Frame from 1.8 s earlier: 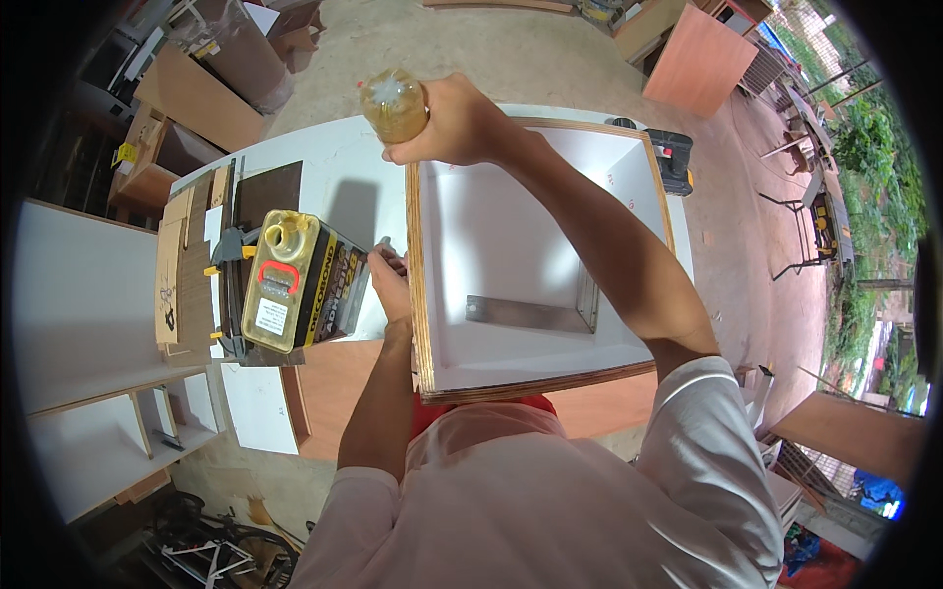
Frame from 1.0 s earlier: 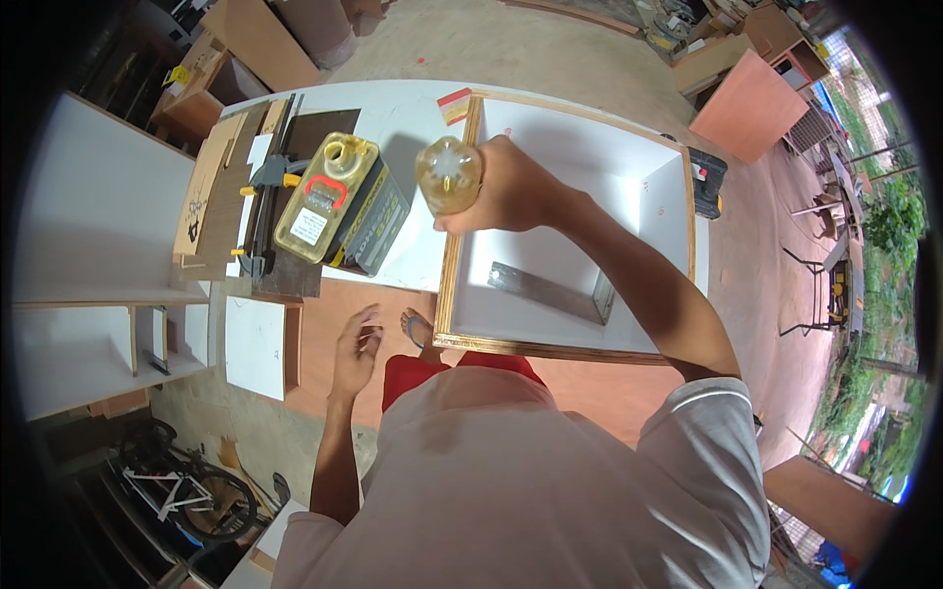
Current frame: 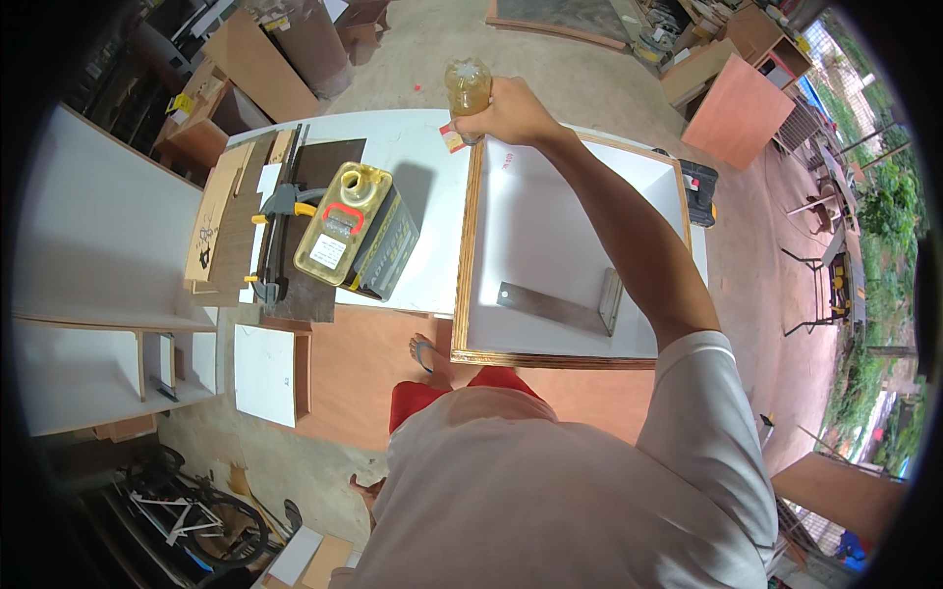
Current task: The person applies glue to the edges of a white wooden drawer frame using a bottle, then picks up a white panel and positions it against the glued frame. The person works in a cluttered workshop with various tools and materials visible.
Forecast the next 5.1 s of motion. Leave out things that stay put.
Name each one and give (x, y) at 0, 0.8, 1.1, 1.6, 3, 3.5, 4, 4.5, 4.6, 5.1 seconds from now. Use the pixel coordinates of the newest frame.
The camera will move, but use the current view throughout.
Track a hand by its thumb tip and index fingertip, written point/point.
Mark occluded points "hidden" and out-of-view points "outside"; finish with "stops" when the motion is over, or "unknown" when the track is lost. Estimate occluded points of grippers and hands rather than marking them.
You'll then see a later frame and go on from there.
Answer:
clear plastic bottle of amber glue: (469, 90) (441, 220) (452, 224) (449, 301) (717, 471) (779, 421) (804, 398) (798, 380) (806, 365) (797, 288)
left hand: (379, 471)/(360, 462) (385, 479)/(363, 471) (378, 475)/(363, 473) (370, 448)/(362, 454) (459, 352)/(468, 325) (486, 229)/(528, 256) (511, 160)/(515, 119) (548, 171)/(545, 131) (563, 171)/(557, 132) (578, 181)/(559, 175)
right hand: (457, 133)/(464, 120) (453, 252)/(457, 218) (459, 261)/(463, 230) (457, 333)/(457, 296) (735, 482)/(730, 448) (793, 424)/(784, 404) (815, 403)/(809, 383) (813, 386)/(808, 365) (819, 369)/(811, 347) (808, 288)/(794, 271)

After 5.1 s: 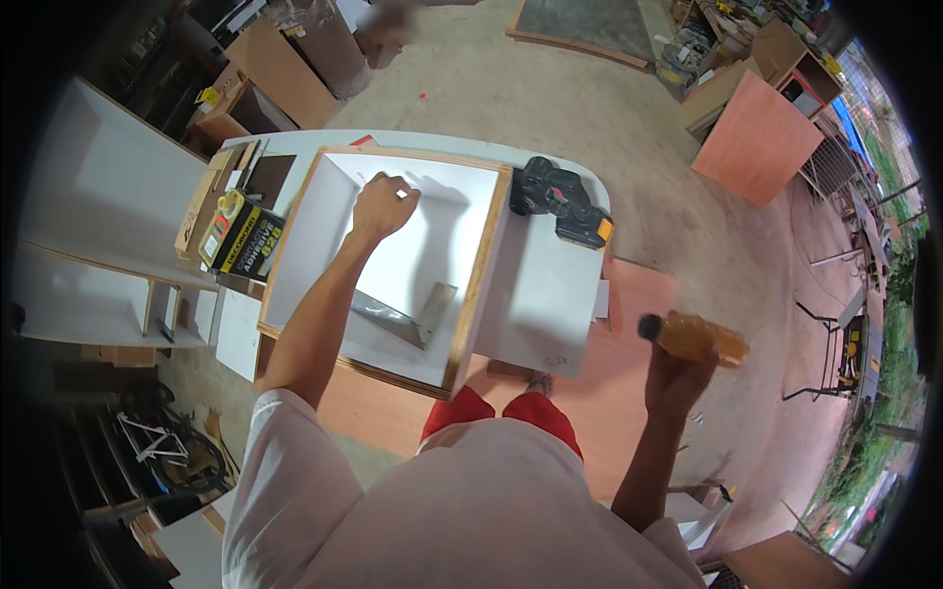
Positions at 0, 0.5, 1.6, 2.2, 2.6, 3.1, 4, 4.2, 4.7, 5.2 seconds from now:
clear plastic bottle of amber glue: (695, 340) (582, 134) (511, 116) (513, 126) (511, 116) (478, 121) (482, 121) (447, 120) (460, 125) (412, 125)
left hand: (411, 195)/(403, 190) (443, 244)/(413, 222) (439, 246)/(402, 221) stops
right hand: (716, 342)/(698, 314) (548, 155)/(560, 146) (493, 153)/(496, 137) (498, 163)/(494, 143) (498, 152)/(498, 136) (466, 160)/(469, 139) (467, 159)/(461, 132) (445, 156)/(446, 136) (453, 160)/(454, 140) (419, 161)/(422, 142)

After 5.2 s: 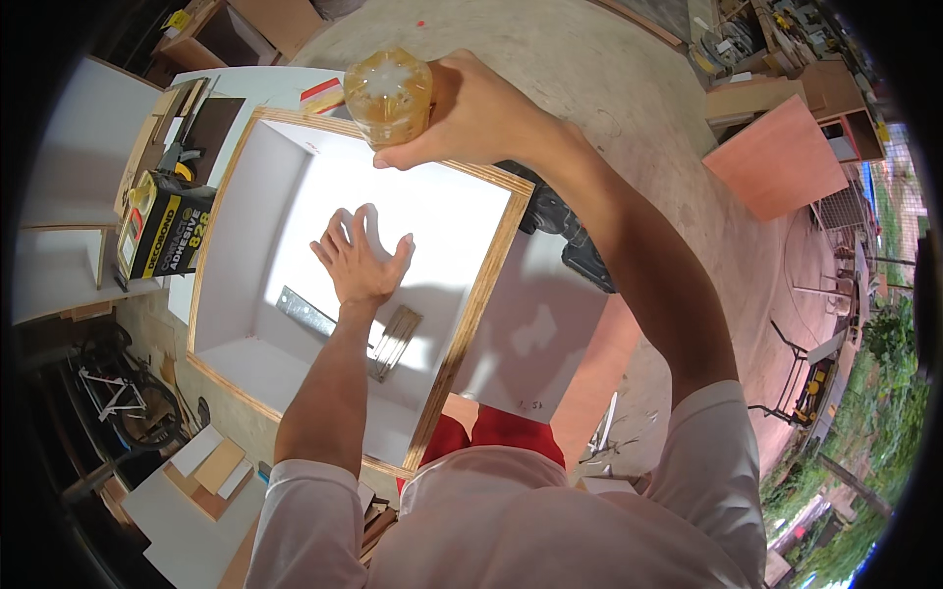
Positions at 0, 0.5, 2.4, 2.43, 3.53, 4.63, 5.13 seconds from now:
clear plastic bottle of amber glue: (389, 97) (507, 109) (427, 63) (430, 62) (465, 77) (412, 88) (353, 79)
left hand: (406, 242)/(362, 208) (406, 241)/(365, 208) (407, 237)/(357, 209) (406, 236)/(356, 209) (385, 222)/(340, 207) (383, 226)/(342, 212) (381, 229)/(340, 213)
right hand: (392, 165)/(402, 125) (485, 172)/(495, 128) (393, 126)/(397, 91) (396, 128)/(397, 89) (443, 135)/(428, 87) (413, 154)/(385, 118) (373, 147)/(355, 112)

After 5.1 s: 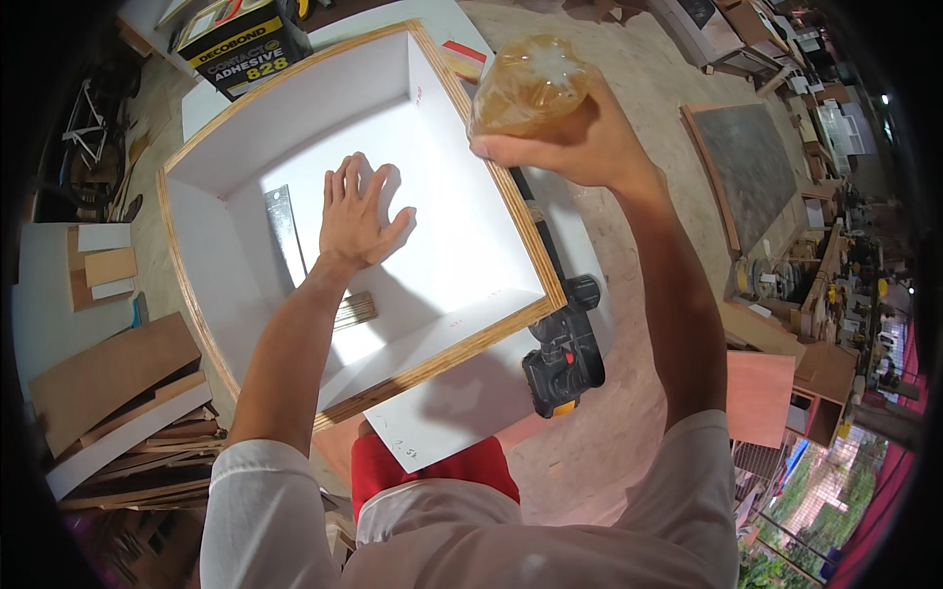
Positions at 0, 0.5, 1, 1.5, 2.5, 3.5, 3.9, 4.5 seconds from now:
clear plastic bottle of amber glue: (530, 91) (543, 132) (510, 58) (512, 38) (575, 102) outside outside outside
right hand: (489, 164)/(499, 115) (499, 194)/(504, 132) (469, 111)/(476, 63) (473, 106)/(481, 61) (517, 160)/(532, 90) (442, 59)/(461, 13) (424, 26)/outside (401, 11)/outside

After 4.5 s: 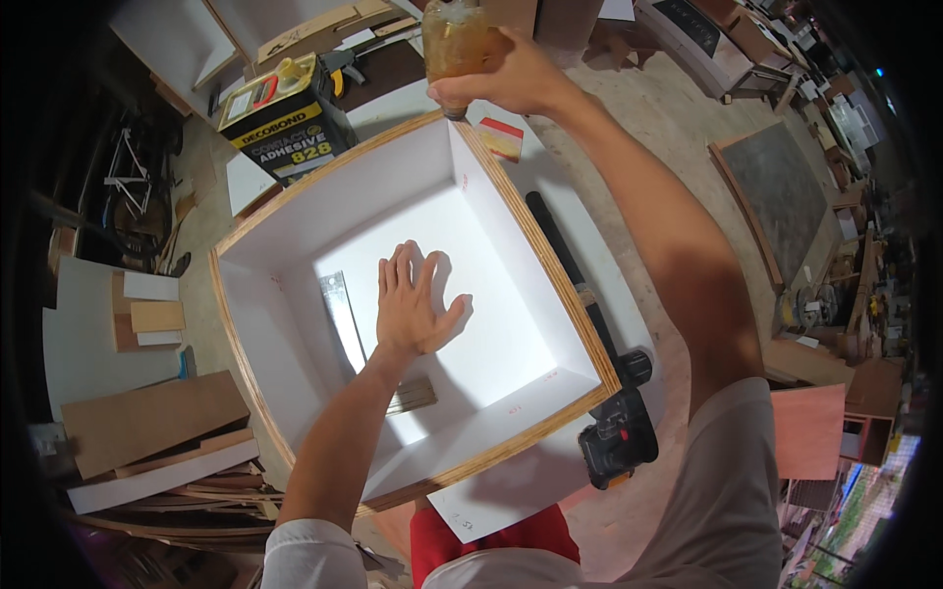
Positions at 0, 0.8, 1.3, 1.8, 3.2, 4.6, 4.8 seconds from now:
clear plastic bottle of amber glue: (460, 52) (432, 60) (457, 65) (478, 91) (508, 137) (583, 260) (626, 333)
right hand: (437, 101)/(448, 69) (423, 101)/(432, 75) (443, 103)/(449, 74) (471, 135)/(463, 101) (508, 203)/(506, 119) (588, 340)/(583, 247) (626, 404)/(620, 315)

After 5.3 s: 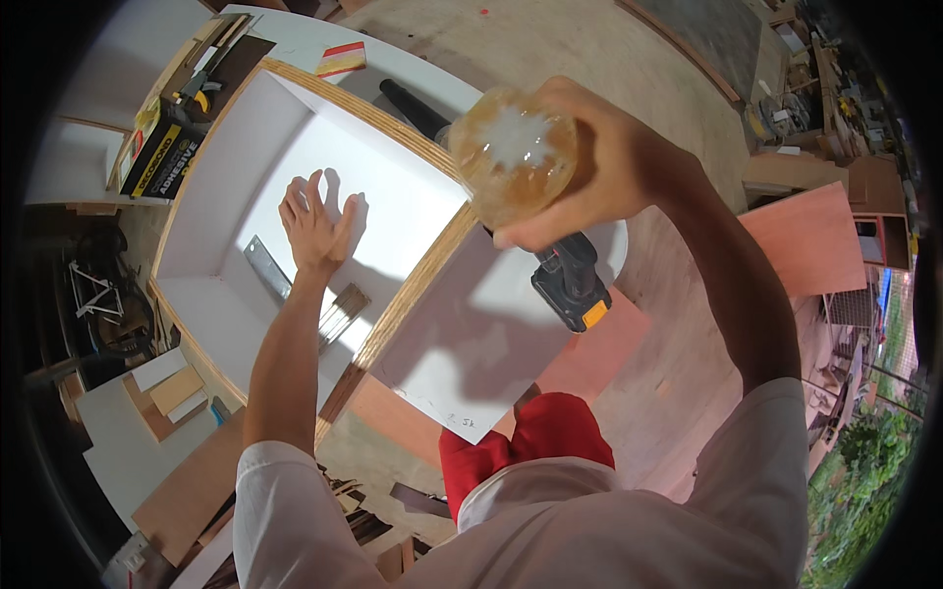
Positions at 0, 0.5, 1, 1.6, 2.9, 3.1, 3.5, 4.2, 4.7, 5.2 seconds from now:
clear plastic bottle of amber glue: (511, 158) (564, 339) (490, 455) (259, 544) (260, 517) (294, 509) (511, 403) (494, 341) (486, 345) (486, 345)
left hand: (357, 199)/(321, 171) (202, 228)/(193, 194) (395, 520)/(398, 525) (349, 483)/(365, 474) (364, 485)/(376, 482) (381, 483)/(380, 488) (394, 483)/(389, 490) (428, 520)/(446, 522) (450, 509)/(452, 513) (366, 470)/(366, 471)
right hand: (517, 223)/(500, 143) (544, 252)/(535, 172) (556, 347)/(502, 367) (283, 471)/(287, 443) (283, 445)/(299, 409) (311, 423)/(332, 385) (538, 323)/(498, 346) (503, 288)/(471, 315) (516, 309)/(483, 344) (484, 357)/(518, 318)

